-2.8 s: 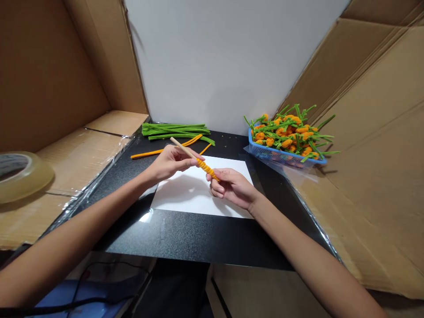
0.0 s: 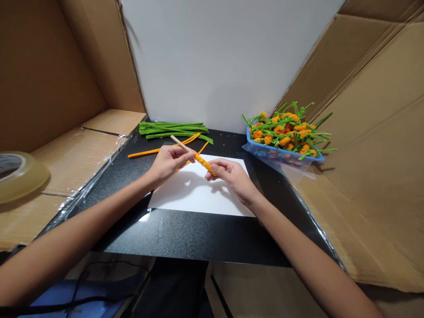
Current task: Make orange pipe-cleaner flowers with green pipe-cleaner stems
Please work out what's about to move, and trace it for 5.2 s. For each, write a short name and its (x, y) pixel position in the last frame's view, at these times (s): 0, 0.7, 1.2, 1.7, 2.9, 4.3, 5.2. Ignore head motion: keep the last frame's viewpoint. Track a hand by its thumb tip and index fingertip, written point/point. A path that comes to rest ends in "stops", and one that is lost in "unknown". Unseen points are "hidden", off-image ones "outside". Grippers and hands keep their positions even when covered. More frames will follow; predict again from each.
thin wooden stick: (194, 155) (194, 152) (195, 151) (193, 152) (195, 157) (200, 151) (197, 167)
orange pipe cleaner: (205, 164) (204, 163) (205, 158) (204, 159) (207, 163) (206, 154) (206, 170)
left hand: (197, 154)/(194, 162) (196, 152)/(194, 153) (197, 153)/(197, 151) (195, 150)/(192, 151) (196, 155)/(192, 158) (191, 146)/(186, 136) (196, 170)/(196, 166)
right hand: (207, 168)/(206, 168) (210, 165)/(201, 169) (212, 163)/(212, 169) (205, 173)/(210, 162) (216, 156)/(215, 179) (219, 153)/(227, 176) (220, 171)/(236, 186)

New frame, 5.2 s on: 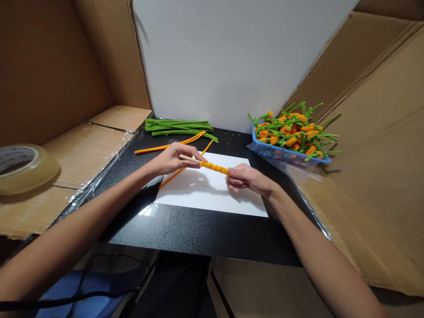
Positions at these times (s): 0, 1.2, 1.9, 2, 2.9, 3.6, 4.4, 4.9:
thin wooden stick: (204, 164) (205, 185) (206, 152) (206, 151) (206, 174) (210, 150) (209, 169) (207, 154)
orange pipe cleaner: (213, 167) (213, 183) (215, 155) (216, 154) (213, 174) (218, 152) (214, 170) (213, 155)
left hand: (203, 167)/(203, 163) (195, 179)/(203, 184) (198, 153)/(200, 153) (199, 153)/(202, 152) (200, 168)/(198, 169) (203, 148)/(205, 147) (201, 164)/(199, 166) (195, 154)/(192, 157)
right hand: (227, 169)/(242, 184) (225, 183)/(242, 192) (226, 155)/(240, 172) (230, 151)/(240, 170) (225, 175)/(242, 184) (235, 148)/(239, 166) (228, 171)/(241, 181) (229, 153)/(234, 171)

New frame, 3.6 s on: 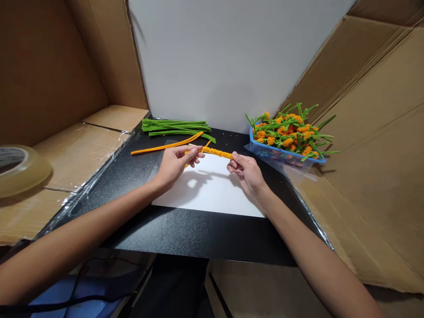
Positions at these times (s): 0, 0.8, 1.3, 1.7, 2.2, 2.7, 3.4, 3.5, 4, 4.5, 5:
thin wooden stick: (208, 151) (207, 170) (204, 155) (207, 151) (192, 174) (205, 150) (209, 161) (208, 161) (205, 153) (206, 157) (206, 159)
orange pipe cleaner: (216, 153) (212, 171) (211, 156) (213, 154) (198, 175) (210, 153) (216, 164) (216, 164) (211, 153) (209, 158) (209, 160)
left hand: (201, 149)/(203, 148) (199, 165)/(197, 167) (193, 155)/(190, 158) (199, 154)/(197, 154) (197, 150)/(194, 155) (196, 147)/(196, 145) (202, 160)/(203, 160) (198, 158)/(202, 158) (195, 151)/(195, 151) (193, 155)/(193, 158) (194, 159)/(191, 162)
right hand: (233, 149)/(237, 167) (226, 172)/(239, 182) (227, 154)/(232, 172) (228, 156)/(234, 171) (215, 173)/(226, 185) (225, 156)/(232, 172) (226, 161)/(245, 177) (226, 160)/(241, 176) (226, 158)/(227, 153) (223, 160)/(225, 159) (224, 159)/(226, 166)

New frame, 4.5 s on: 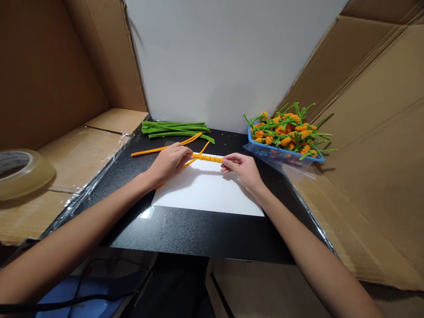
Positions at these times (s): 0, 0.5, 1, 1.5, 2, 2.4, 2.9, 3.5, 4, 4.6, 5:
thin wooden stick: (204, 157) (204, 160) (203, 163) (203, 164) (203, 164) (203, 165) (208, 171) (212, 181) (212, 183) (212, 173) (209, 174)
orange pipe cleaner: (207, 158) (208, 160) (208, 164) (207, 164) (206, 164) (207, 166) (210, 172) (212, 181) (209, 182) (206, 171) (205, 174)
left hand: (192, 156)/(192, 158) (192, 159)/(190, 162) (192, 163)/(187, 165) (190, 162)/(188, 164) (194, 160)/(194, 160) (195, 163)/(197, 162) (194, 168)/(211, 166) (199, 178)/(214, 177) (203, 182)/(204, 191) (205, 173)/(208, 170) (205, 178)/(206, 172)
right hand: (221, 160)/(223, 159) (222, 159)/(224, 166) (220, 161)/(226, 174) (219, 169)/(225, 175) (217, 167)/(223, 180) (216, 164)/(222, 181) (213, 170)/(218, 186) (207, 175)/(213, 190) (206, 177)/(212, 193) (208, 171)/(215, 186) (209, 175)/(213, 183)

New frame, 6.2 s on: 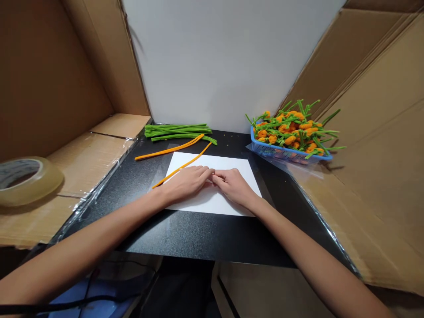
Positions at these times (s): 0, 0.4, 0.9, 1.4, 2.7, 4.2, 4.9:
thin wooden stick: hidden hidden (220, 166) (246, 152) stops
green pipe cleaner: hidden hidden hidden hidden (177, 125) (252, 165) (244, 172)
left hand: (210, 181)/(211, 178) (208, 179)/(204, 178) (198, 170)/(195, 169) (187, 161)/(183, 163) (191, 162)/(191, 160) (206, 173)/(204, 171) (202, 172)/(198, 174)
right hand: (211, 176)/(213, 187) (212, 174)/(213, 185) (223, 167)/(226, 176) (254, 160)/(253, 162) (167, 122)/(169, 125) (216, 168)/(212, 167) (216, 167)/(212, 168)

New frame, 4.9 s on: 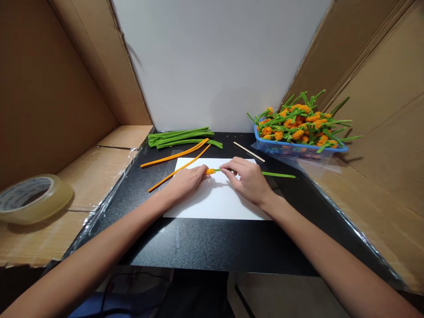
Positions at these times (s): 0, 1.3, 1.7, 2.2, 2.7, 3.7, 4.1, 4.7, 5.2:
orange pipe cleaner: (209, 172) (209, 172) (213, 162) (191, 147) (186, 168) (198, 189) (202, 166) (203, 166) (206, 168)
green pipe cleaner: (252, 172) (232, 174) (238, 166) (221, 157) (210, 180) (211, 203) (210, 190) stops
left hand: (207, 176)/(204, 179) (208, 177)/(206, 180) (203, 165)/(199, 160) (178, 142)/(176, 144) (184, 143)/(187, 148) (215, 171)/(217, 174) (210, 168)/(209, 164) (209, 169)/(208, 162) (207, 171)/(213, 167)
right hand: (221, 170)/(217, 171) (218, 174)/(215, 176) (230, 165)/(226, 168) (231, 164)/(228, 166) (233, 155)/(234, 154) (221, 170)/(218, 172) (225, 168)/(223, 155) (226, 166)/(220, 168) (224, 167)/(218, 169)

